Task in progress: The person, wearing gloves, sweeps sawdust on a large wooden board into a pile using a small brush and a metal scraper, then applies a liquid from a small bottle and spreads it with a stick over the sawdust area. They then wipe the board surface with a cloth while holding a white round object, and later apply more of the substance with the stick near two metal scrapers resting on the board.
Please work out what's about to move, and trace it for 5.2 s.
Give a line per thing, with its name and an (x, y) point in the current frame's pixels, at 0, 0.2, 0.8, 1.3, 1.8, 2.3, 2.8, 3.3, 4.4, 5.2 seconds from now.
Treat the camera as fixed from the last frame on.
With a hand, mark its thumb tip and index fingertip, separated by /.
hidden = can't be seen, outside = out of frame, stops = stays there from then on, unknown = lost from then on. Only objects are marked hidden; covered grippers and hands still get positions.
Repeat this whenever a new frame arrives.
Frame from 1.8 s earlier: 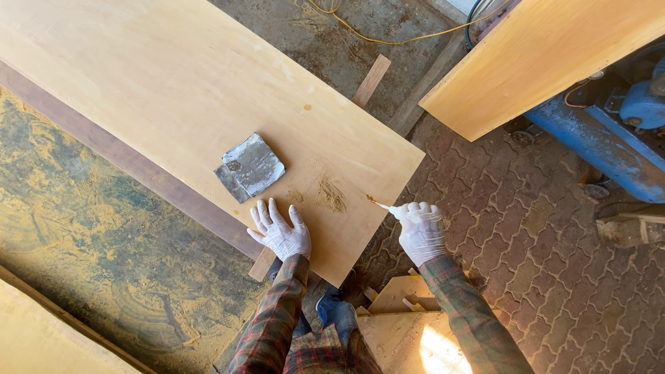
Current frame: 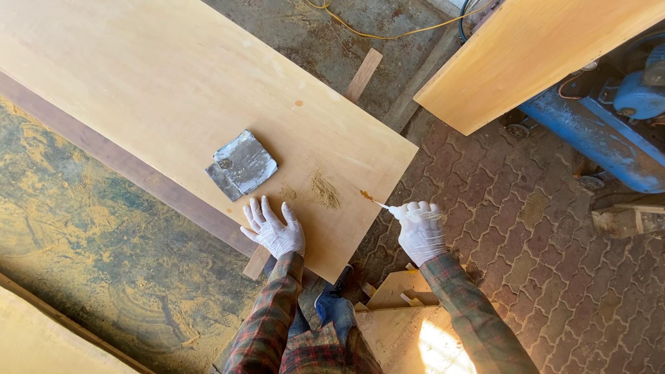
right hand: (406, 218)/(403, 213) (407, 217)/(404, 214) (407, 219)/(405, 217) (409, 220)/(408, 218) (408, 219)/(409, 220) (409, 220)/(410, 220) (410, 225)/(414, 222) (410, 224)/(404, 218) (401, 219)/(399, 217) (401, 220)/(398, 216)

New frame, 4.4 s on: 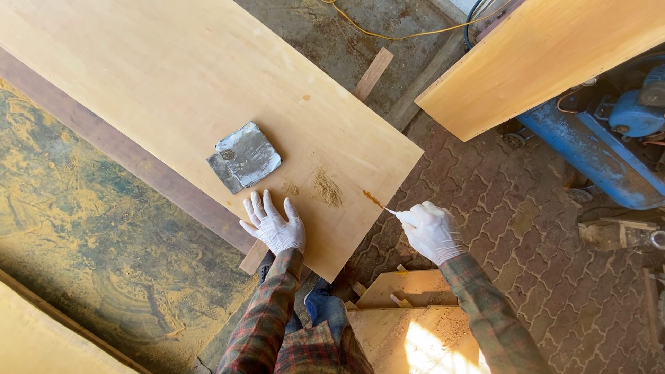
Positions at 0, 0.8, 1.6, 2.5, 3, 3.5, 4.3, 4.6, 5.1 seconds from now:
small white glue bottle with nozzle: (406, 217) (406, 217) (404, 216) (402, 215) (398, 211) (394, 206) (381, 198) (380, 196) (377, 193)
right hand: (405, 221)/(403, 219) (404, 222)/(402, 217) (403, 222)/(402, 218) (400, 219)/(397, 215) (396, 217)/(393, 211) (391, 211)/(391, 207) (378, 204)/(375, 198) (378, 203)/(377, 195) (375, 199)/(373, 194)

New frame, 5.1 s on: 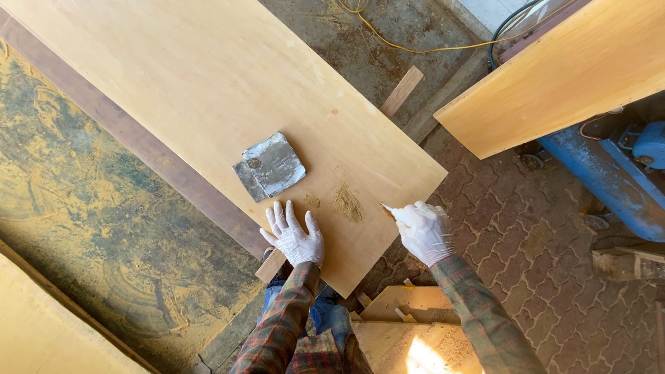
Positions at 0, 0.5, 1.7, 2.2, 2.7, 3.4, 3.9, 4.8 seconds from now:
small white glue bottle with nozzle: (400, 214) (404, 217) (417, 232) (425, 239) (427, 241) (366, 247) (243, 215) (274, 197)
metal scraper with white-stained edges: (275, 164) (275, 164) (275, 164) (275, 164) (275, 164) (275, 164) (281, 173) (353, 210)
left hand: (310, 214)/(288, 203) (311, 213)/(289, 203) (310, 215)/(290, 204) (310, 215)/(289, 204) (310, 215)/(289, 204) (347, 260)/(336, 237) (246, 212)/(248, 203) (283, 198)/(267, 190)
right hand: (398, 220)/(396, 214) (401, 225)/(400, 217) (414, 236)/(413, 234) (422, 243)/(418, 238) (423, 246)/(420, 240) (369, 256)/(366, 241) (280, 195)/(307, 156) (359, 217)/(364, 216)

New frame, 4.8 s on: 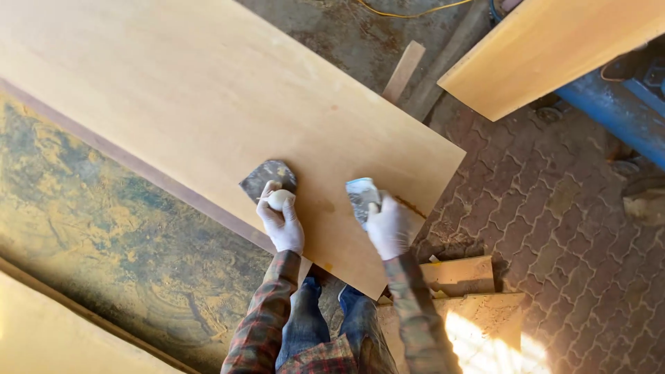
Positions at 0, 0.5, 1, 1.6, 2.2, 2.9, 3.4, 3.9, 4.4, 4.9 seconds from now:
metal scraper with white-stained edges: (363, 197) (370, 191) (421, 200) (434, 196) (434, 202) (406, 226) (442, 218) (407, 213) (412, 207) (407, 203)
right hand: (371, 204)/(376, 202) (370, 200)/(381, 198) (415, 203)/(429, 202) (445, 200)/(445, 190) (441, 217)/(430, 199) (423, 239)/(413, 213) (435, 226)/(437, 208) (405, 234)/(416, 204) (408, 227)/(418, 202) (402, 222)/(411, 193)

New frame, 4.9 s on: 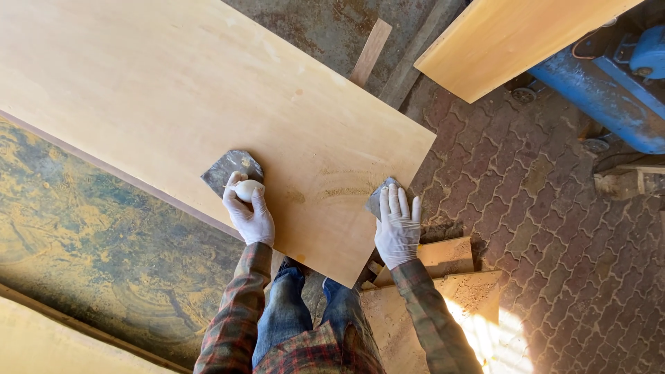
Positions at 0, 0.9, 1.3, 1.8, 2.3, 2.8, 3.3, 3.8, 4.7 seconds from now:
metal scraper with white-stained edges: (382, 197) (393, 173) (345, 198) (352, 197) (363, 190) (362, 206) (380, 182) (366, 194) (316, 191)
right hand: (377, 216)/(386, 187) (384, 194)/(392, 169) (354, 212)/(359, 187) (359, 211)/(364, 185) (365, 206)/(364, 188) (358, 224)/(367, 199) (378, 202)/(383, 179) (366, 205)/(364, 179) (332, 196)/(327, 177)

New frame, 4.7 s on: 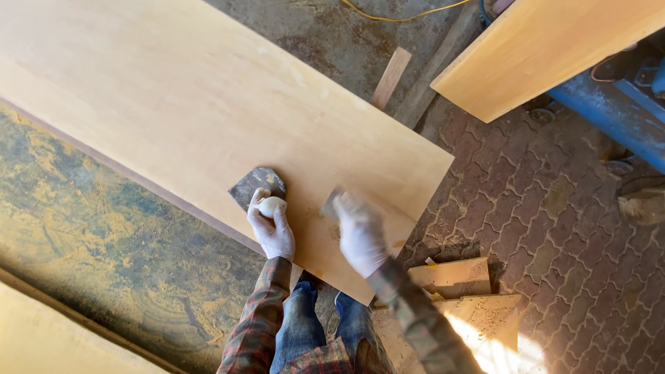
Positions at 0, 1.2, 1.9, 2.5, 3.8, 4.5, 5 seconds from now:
metal scraper with white-stained edges: (334, 204) (402, 199) (400, 223) (384, 219) (434, 219) (409, 234) (412, 213)
right hand: (349, 209)/(344, 190) (402, 216)/(397, 196) (399, 238)/(403, 210) (394, 228)/(390, 204) (432, 224)/(433, 212) (408, 236)/(405, 226) (417, 219)/(424, 199)

